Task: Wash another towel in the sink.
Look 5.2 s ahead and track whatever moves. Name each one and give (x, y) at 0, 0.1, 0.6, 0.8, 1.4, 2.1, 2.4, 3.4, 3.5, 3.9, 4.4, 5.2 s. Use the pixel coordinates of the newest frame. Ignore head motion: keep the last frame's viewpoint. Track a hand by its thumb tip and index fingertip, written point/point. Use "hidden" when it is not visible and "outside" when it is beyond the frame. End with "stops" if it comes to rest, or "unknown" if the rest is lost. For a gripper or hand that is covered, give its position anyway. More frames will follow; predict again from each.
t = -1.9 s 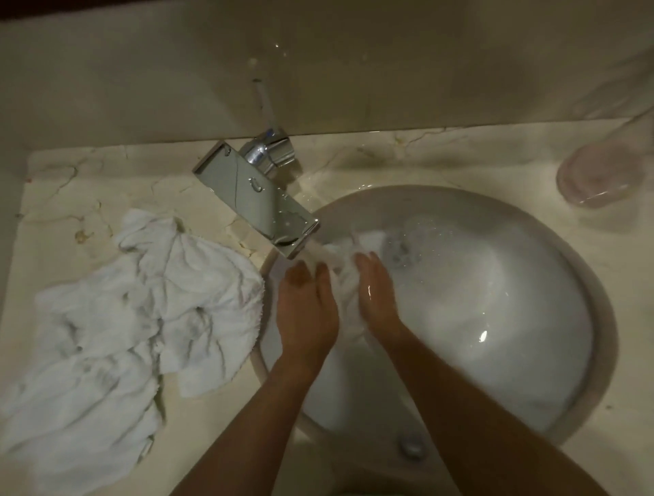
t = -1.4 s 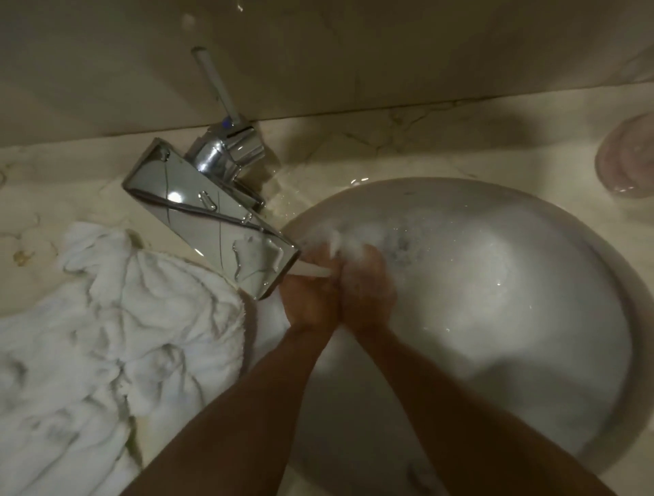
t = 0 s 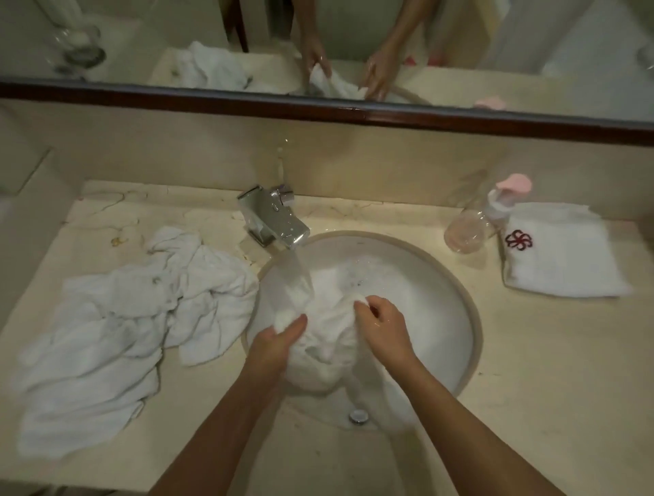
white towel with dark blue flower emblem: (323, 335) (325, 333) (320, 344) (299, 345) (361, 314) (344, 300) (338, 299) (290, 301) (283, 304) (289, 318) (277, 326) (323, 277)
left hand: (311, 316)/(310, 326) (294, 308)/(307, 314) (322, 302)/(331, 303) (345, 295)/(344, 299) (339, 321)/(340, 302) (339, 280)/(342, 254) (332, 276)/(337, 260) (279, 312)/(299, 282) (266, 310)/(285, 285) (266, 321)/(281, 297) (264, 330)/(281, 307) (335, 283)/(321, 254)
right hand: (359, 302)/(370, 323) (366, 299)/(375, 321) (321, 316)/(336, 283) (312, 335)/(299, 266) (379, 268)/(378, 265) (354, 290)/(351, 276) (334, 284)/(331, 259) (295, 269)/(285, 285) (302, 271)/(293, 273) (327, 266)/(306, 294) (295, 288)/(300, 290) (322, 285)/(322, 267)

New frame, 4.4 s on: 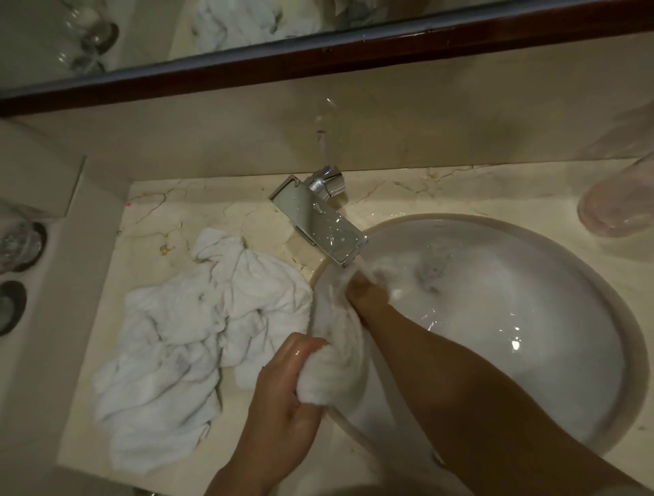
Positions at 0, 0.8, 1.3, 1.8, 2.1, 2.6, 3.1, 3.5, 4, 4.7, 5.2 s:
white towel with dark blue flower emblem: (337, 343) (390, 311) (427, 273) (421, 279) (419, 286) (416, 298) (381, 297) (339, 300) (325, 305) (405, 313) (394, 314)
left hand: (316, 382)/(336, 351) (409, 322)/(385, 281) (393, 258)/(406, 266) (374, 291)/(372, 280) (411, 322)/(401, 278) (419, 293)/(433, 239) (395, 311)/(403, 279) (356, 316)/(353, 292) (330, 322)/(325, 285) (407, 291)/(429, 261) (342, 303)/(373, 258)
right hand: (358, 282)/(364, 281) (389, 321)/(389, 292) (408, 296)/(408, 264) (405, 312)/(394, 277) (408, 317)/(407, 281) (407, 292)/(417, 234) (377, 314)/(408, 287) (353, 283)/(357, 259) (339, 297)/(329, 263) (391, 352)/(382, 285) (413, 354)/(421, 308)

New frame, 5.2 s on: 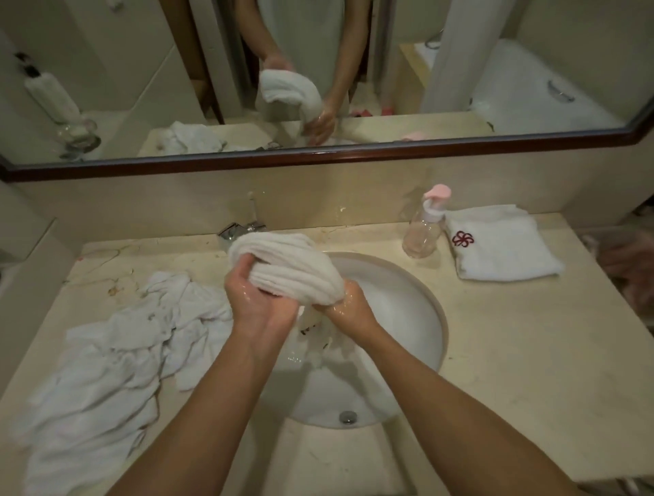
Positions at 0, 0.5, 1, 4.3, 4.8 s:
white towel with dark blue flower emblem: (292, 272) (327, 310) (317, 309) (297, 308) (298, 295)
left hand: (262, 248)/(279, 237) (332, 315)/(301, 247) (315, 277)/(317, 272) (282, 292)/(283, 300) (281, 210)/(289, 213)
right hand: (306, 300)/(313, 284) (318, 304)/(310, 271) (333, 283)/(314, 296) (283, 316)/(301, 299) (282, 293)/(303, 287)

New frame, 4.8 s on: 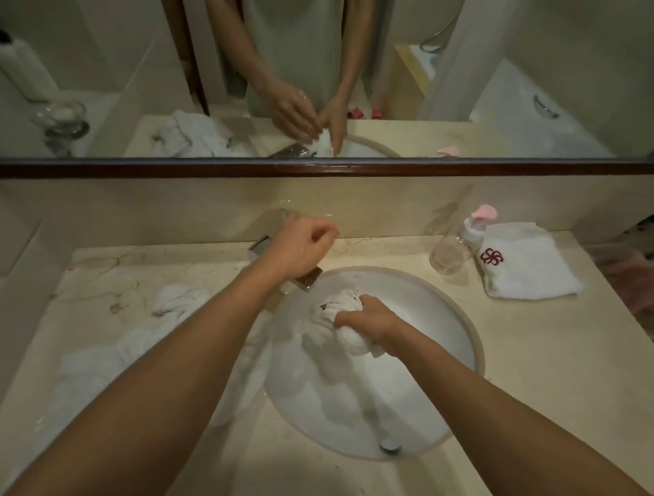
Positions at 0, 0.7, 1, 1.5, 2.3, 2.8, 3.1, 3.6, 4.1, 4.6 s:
white towel with dark blue flower emblem: (343, 319) (362, 310) (372, 310) (382, 334) (380, 341) (378, 337) (392, 329) (375, 332) (379, 335) (396, 345)
left hand: (335, 229)/(339, 231) (323, 243)/(288, 231) (333, 247)/(315, 235) (357, 315)/(359, 321) (368, 307)/(370, 320) (366, 300)/(360, 301) (389, 324)/(360, 284) (353, 321)/(361, 322) (365, 311)/(379, 324) (404, 318)/(392, 304)
right hand: (331, 319)/(343, 309) (354, 304)/(361, 299) (369, 298)/(367, 298) (395, 331)/(369, 339) (372, 359)/(363, 356) (377, 350)/(372, 349) (419, 321)/(405, 329) (410, 300)/(404, 305) (412, 298)/(412, 309) (407, 350)/(400, 356)

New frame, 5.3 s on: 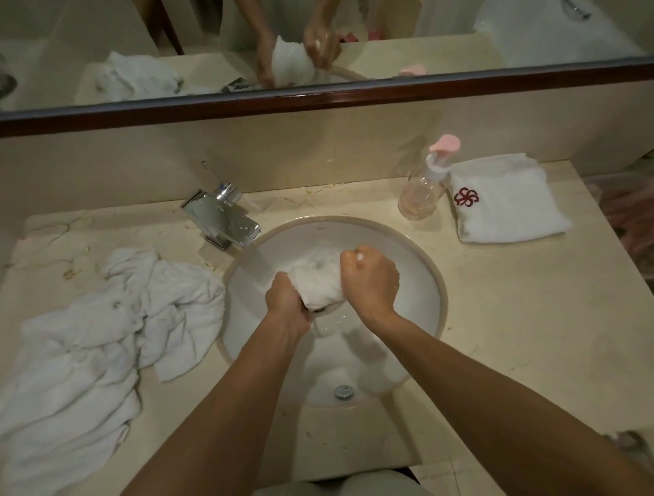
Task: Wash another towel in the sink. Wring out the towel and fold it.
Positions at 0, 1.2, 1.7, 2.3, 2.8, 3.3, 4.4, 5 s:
white towel with dark blue flower emblem: (318, 280) (305, 266) (314, 285) (311, 280) (322, 263) (347, 262) (311, 274) (361, 291)
left hand: (299, 284)/(309, 273) (280, 260)/(283, 253) (303, 270)/(282, 245) (276, 255)/(287, 259) (307, 248)/(316, 252) (358, 253)/(348, 204) (289, 278)/(296, 280) (330, 301)/(326, 263)
right hand: (354, 254)/(360, 273) (331, 238)/(343, 235) (334, 263)/(328, 270) (340, 260)/(349, 266) (349, 236)/(358, 241) (344, 268)/(336, 277) (337, 234)/(344, 252) (431, 277)/(421, 256)

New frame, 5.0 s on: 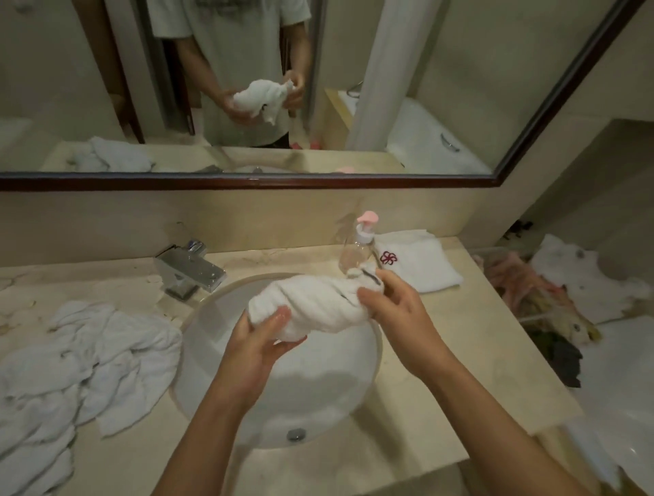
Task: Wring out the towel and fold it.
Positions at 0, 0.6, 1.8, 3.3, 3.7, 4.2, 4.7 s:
white towel with dark blue flower emblem: (313, 303) (532, 300) (557, 324) (527, 307) (527, 302) (540, 314) (532, 286)
left hand: (292, 305)/(287, 285) (503, 296)/(479, 266) (570, 295)/(530, 270) (538, 267)/(537, 271) (514, 251)/(485, 248) (567, 272)/(564, 279) (507, 261)/(492, 233)
right hand: (360, 290)/(353, 277) (543, 261)/(549, 259) (580, 276)/(568, 272) (543, 282)/(558, 280) (574, 251)/(582, 268) (576, 248)/(570, 260) (604, 269)/(620, 282)

